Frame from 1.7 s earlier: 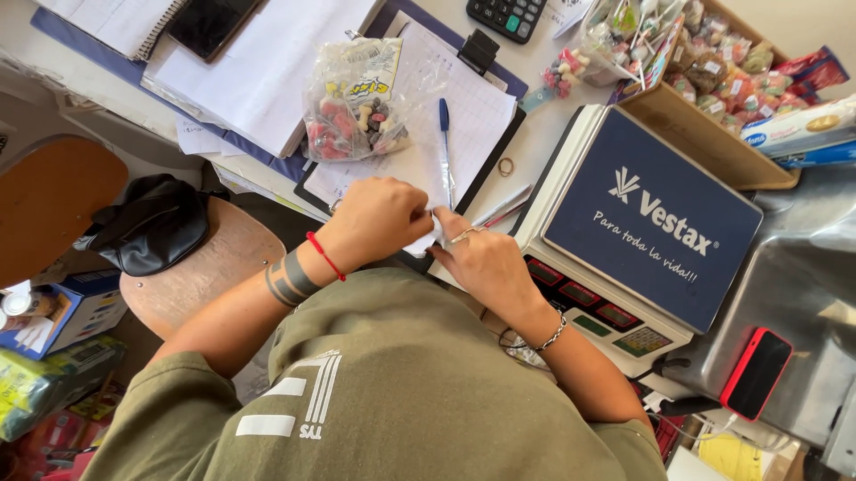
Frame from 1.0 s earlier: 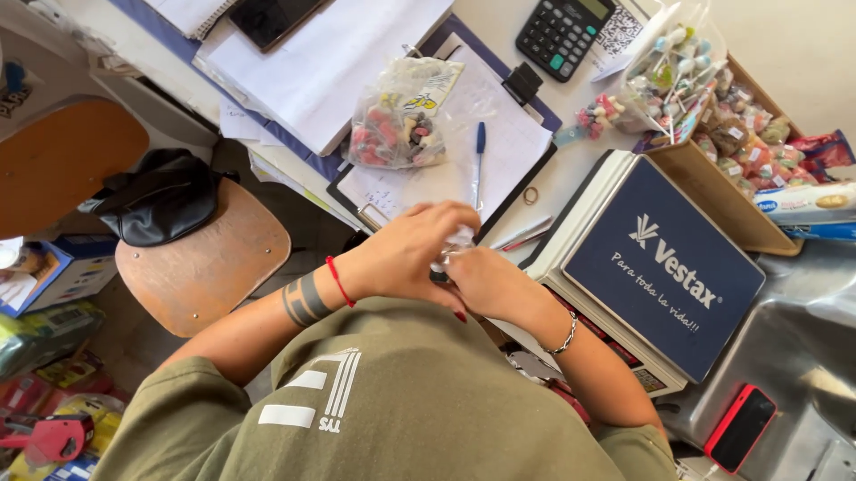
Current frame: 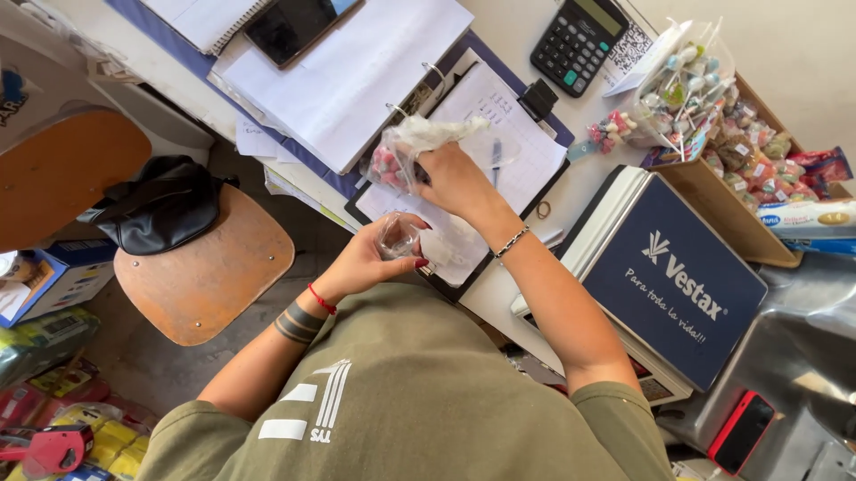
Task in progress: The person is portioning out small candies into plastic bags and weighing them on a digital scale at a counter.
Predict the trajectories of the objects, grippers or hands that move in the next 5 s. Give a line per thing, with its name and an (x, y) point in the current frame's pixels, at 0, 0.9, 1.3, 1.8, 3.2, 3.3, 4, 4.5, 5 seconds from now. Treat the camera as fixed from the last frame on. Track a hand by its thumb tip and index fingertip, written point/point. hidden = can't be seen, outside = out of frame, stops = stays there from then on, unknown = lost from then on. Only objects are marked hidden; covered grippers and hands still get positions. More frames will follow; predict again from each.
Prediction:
small clear plastic candy bag: (397, 238) (437, 228) (447, 237) (444, 247) (411, 226) (410, 223) (408, 222) (424, 215) (451, 223)
left hand: (424, 265)/(426, 226) (461, 251)/(455, 226) (477, 261)/(470, 229) (463, 283)/(462, 254) (432, 258)/(436, 228) (430, 259)/(434, 227) (429, 255)/(432, 224) (440, 247)/(440, 227) (453, 249)/(455, 217)
right hand: (406, 189)/(417, 172) (452, 237)/(438, 224) (459, 237)/(447, 222) (451, 252)/(448, 247) (434, 191)/(432, 168) (435, 181)/(433, 169) (428, 173)/(435, 173) (474, 172)/(470, 158) (479, 223)/(469, 221)

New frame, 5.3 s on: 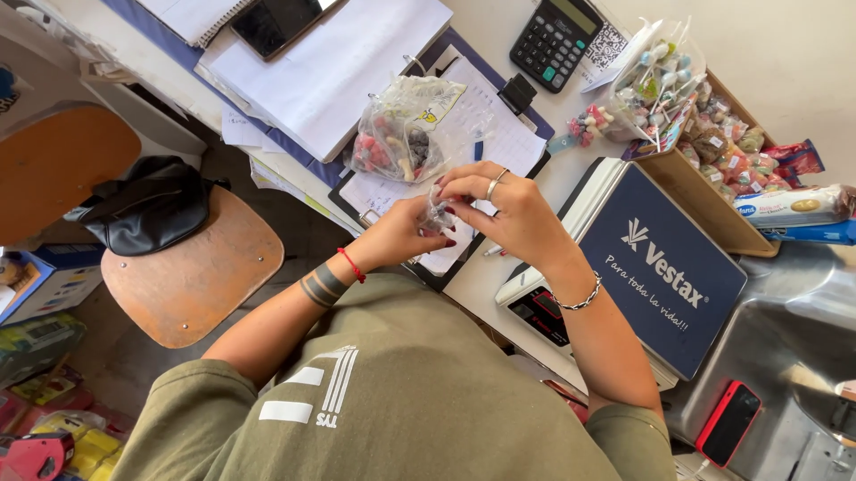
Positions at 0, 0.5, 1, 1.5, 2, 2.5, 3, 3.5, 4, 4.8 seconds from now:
small clear plastic candy bag: (435, 214) (439, 212) (404, 232) (374, 226) (407, 212) (452, 211) (416, 222) (562, 284) (644, 255) (638, 273)
left hand: (445, 241)/(443, 223) (448, 247)/(454, 208) (425, 261)/(411, 241) (399, 251)/(387, 233) (420, 239)/(413, 213) (458, 239)/(464, 211) (420, 248)/(428, 220) (494, 279)/(532, 225) (501, 285)/(528, 243) (519, 316)/(537, 278)
right hand: (447, 202)/(441, 196) (453, 233)/(452, 228) (431, 155)/(416, 157) (398, 172)/(398, 149) (460, 159)/(470, 128) (496, 208)/(520, 185) (439, 146)/(431, 114) (604, 252)/(607, 254) (666, 288)/(691, 268) (522, 437)/(507, 441)

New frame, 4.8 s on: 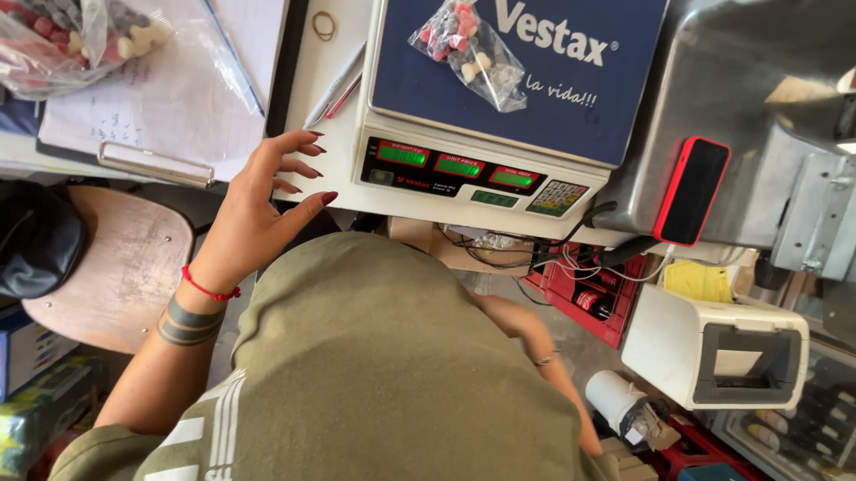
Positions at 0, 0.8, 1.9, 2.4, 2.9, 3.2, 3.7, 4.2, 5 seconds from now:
small clear plastic candy bag: (467, 53) (467, 53) (467, 53) (461, 52) (491, 55) outside (500, 15) outside outside
left hand: (326, 198)/(314, 137) (192, 238)/(172, 203) (246, 168)/(251, 127) (252, 183)/(255, 137) (237, 183)/(235, 138) (230, 181)/(234, 144) (233, 178)/(238, 141) (252, 185)/(260, 152) (192, 198)/(192, 166)
right hand: (455, 308)/(453, 313) (114, 19)/(91, 37) (541, 124)/(550, 114) (495, 104)/(510, 70) (546, 18)/(532, 22) outside (531, 37)/outside (525, 11)/outside (193, 18)/outside

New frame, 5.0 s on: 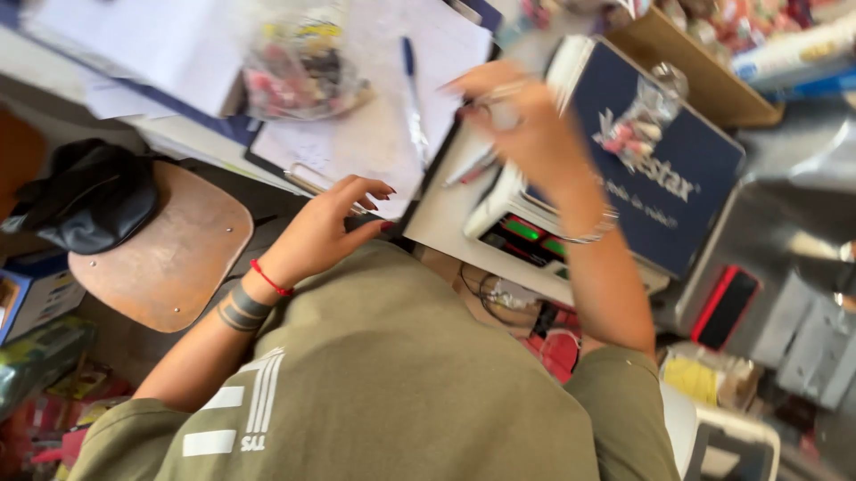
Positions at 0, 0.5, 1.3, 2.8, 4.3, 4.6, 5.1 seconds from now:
small clear plastic candy bag: (642, 116) (642, 116) (642, 116) (642, 116) (678, 162) (666, 177) (653, 197)
white bone-shaped candy: hidden hidden hidden hidden (725, 162) (657, 173) hidden
left hand: (381, 224)/(389, 199) (334, 223)/(336, 190) (343, 224)/(346, 192) (400, 211)/(412, 183) (684, 159)/(694, 154) (690, 182)/(674, 182) (692, 183)/(672, 185)
right hand: (463, 109)/(447, 93) (343, 124)/(343, 107) (341, 104)/(331, 96) (345, 53)/(351, 59) (747, 156)/(750, 153) (650, 178)/(660, 166) (637, 192)/(655, 180)

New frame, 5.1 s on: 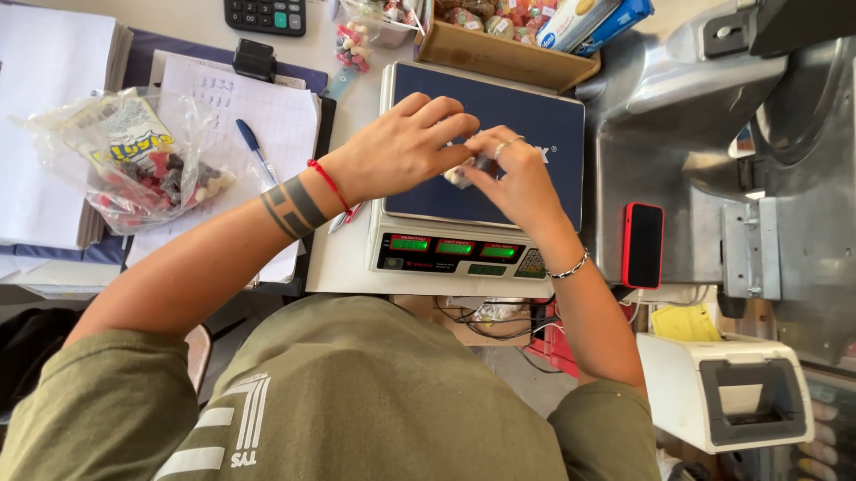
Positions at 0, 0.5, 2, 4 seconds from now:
small clear plastic candy bag: (468, 168) (438, 176) (458, 173) (317, 70)
left hand: (468, 144)/(457, 152) (442, 128)/(428, 144) (453, 159)/(458, 165) (281, 71)/(273, 67)
right hand: (460, 169)/(465, 153) (463, 193)/(437, 181) (492, 194)/(492, 171) (501, 233)/(493, 224)

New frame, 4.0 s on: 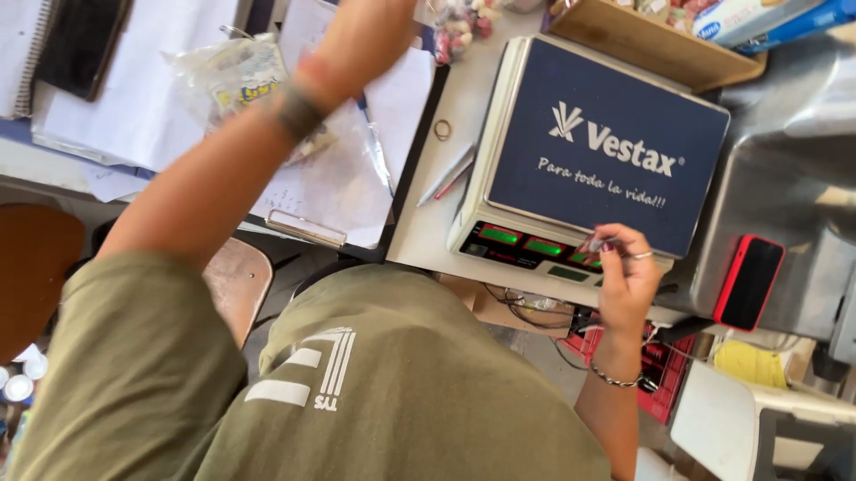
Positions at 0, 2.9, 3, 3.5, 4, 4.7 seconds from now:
empty clear plastic bag: (597, 246) outside outside (219, 451) (399, 310) (441, 216)
left hand: (407, 22)/(402, 18) outside outside (199, 478)/outside (388, 323)/(378, 334) (404, 228)/(412, 214)
right hand: (607, 241)/(600, 230) (196, 438)/(213, 445) (194, 448)/(215, 454) (235, 434)/(253, 423) (409, 294)/(410, 299) (491, 205)/(482, 214)

